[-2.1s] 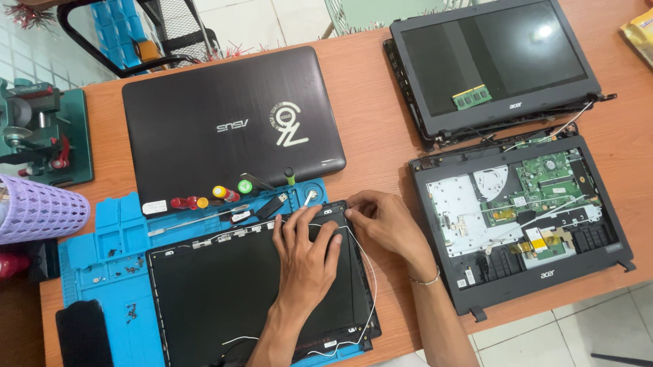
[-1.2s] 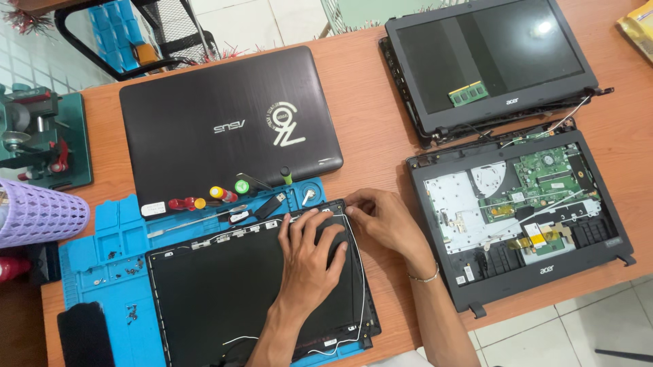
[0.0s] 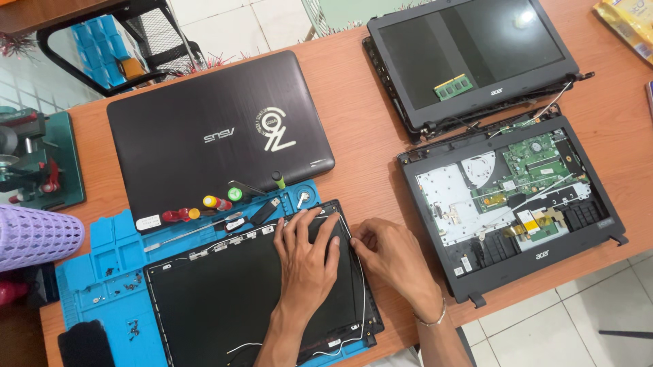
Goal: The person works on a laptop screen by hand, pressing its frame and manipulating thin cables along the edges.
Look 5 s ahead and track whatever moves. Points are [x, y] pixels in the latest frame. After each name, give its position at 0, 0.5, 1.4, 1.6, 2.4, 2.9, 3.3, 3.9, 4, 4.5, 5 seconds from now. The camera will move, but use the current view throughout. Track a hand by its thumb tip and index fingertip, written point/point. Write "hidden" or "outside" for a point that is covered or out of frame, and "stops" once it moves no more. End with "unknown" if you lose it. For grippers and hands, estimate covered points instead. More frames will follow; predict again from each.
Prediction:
thin white antenna cable: [358, 259] [359, 261] [360, 261] [355, 261] [348, 261] [343, 263] stops

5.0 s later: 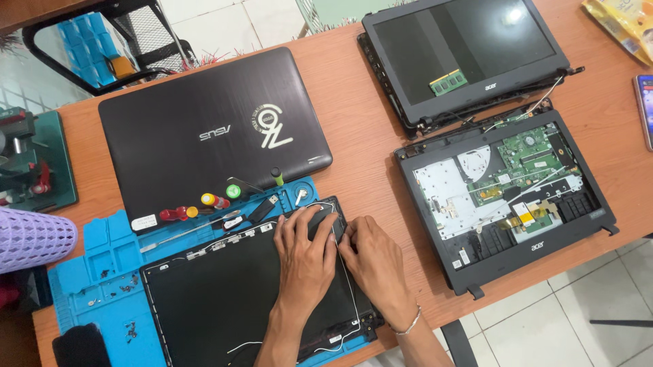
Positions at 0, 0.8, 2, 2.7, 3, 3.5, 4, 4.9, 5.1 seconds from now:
right hand: [342, 240]/[352, 235] [349, 252]/[353, 226] [355, 255]/[360, 248] [357, 250]/[363, 249] [350, 253]/[361, 245] [347, 252]/[358, 242] [351, 247]/[355, 243] [351, 258]/[356, 256] [350, 258]/[359, 256]

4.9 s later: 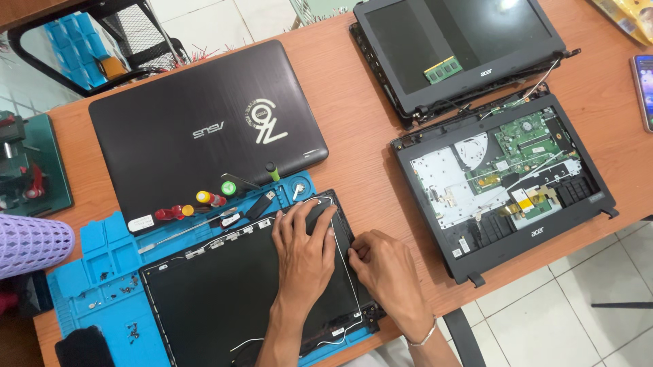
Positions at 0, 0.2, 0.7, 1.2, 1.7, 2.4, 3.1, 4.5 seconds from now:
right hand: [351, 252]/[356, 250] [350, 251]/[358, 249] [356, 259]/[356, 249] [356, 283]/[356, 252] [364, 281]/[371, 271] [368, 275]/[373, 273] [364, 267]/[368, 262] [341, 214]/[342, 206]

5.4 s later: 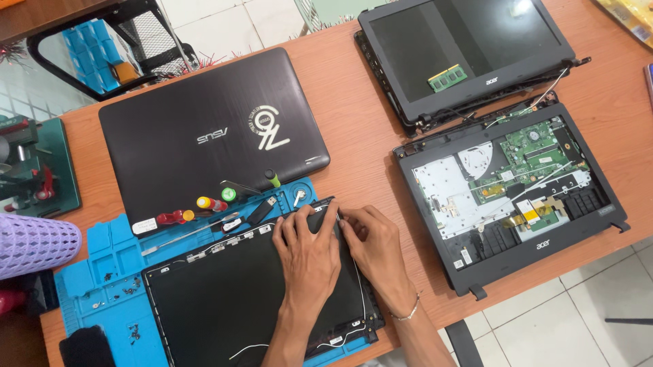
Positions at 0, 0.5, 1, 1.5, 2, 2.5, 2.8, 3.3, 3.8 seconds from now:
left hand: [332, 237]/[334, 204] [334, 232]/[331, 200] [333, 232]/[324, 205] [333, 229]/[325, 206] [328, 229]/[317, 208] [331, 229]/[328, 201] [336, 228]/[335, 201] [335, 226]/[333, 201] [290, 229]/[296, 214]

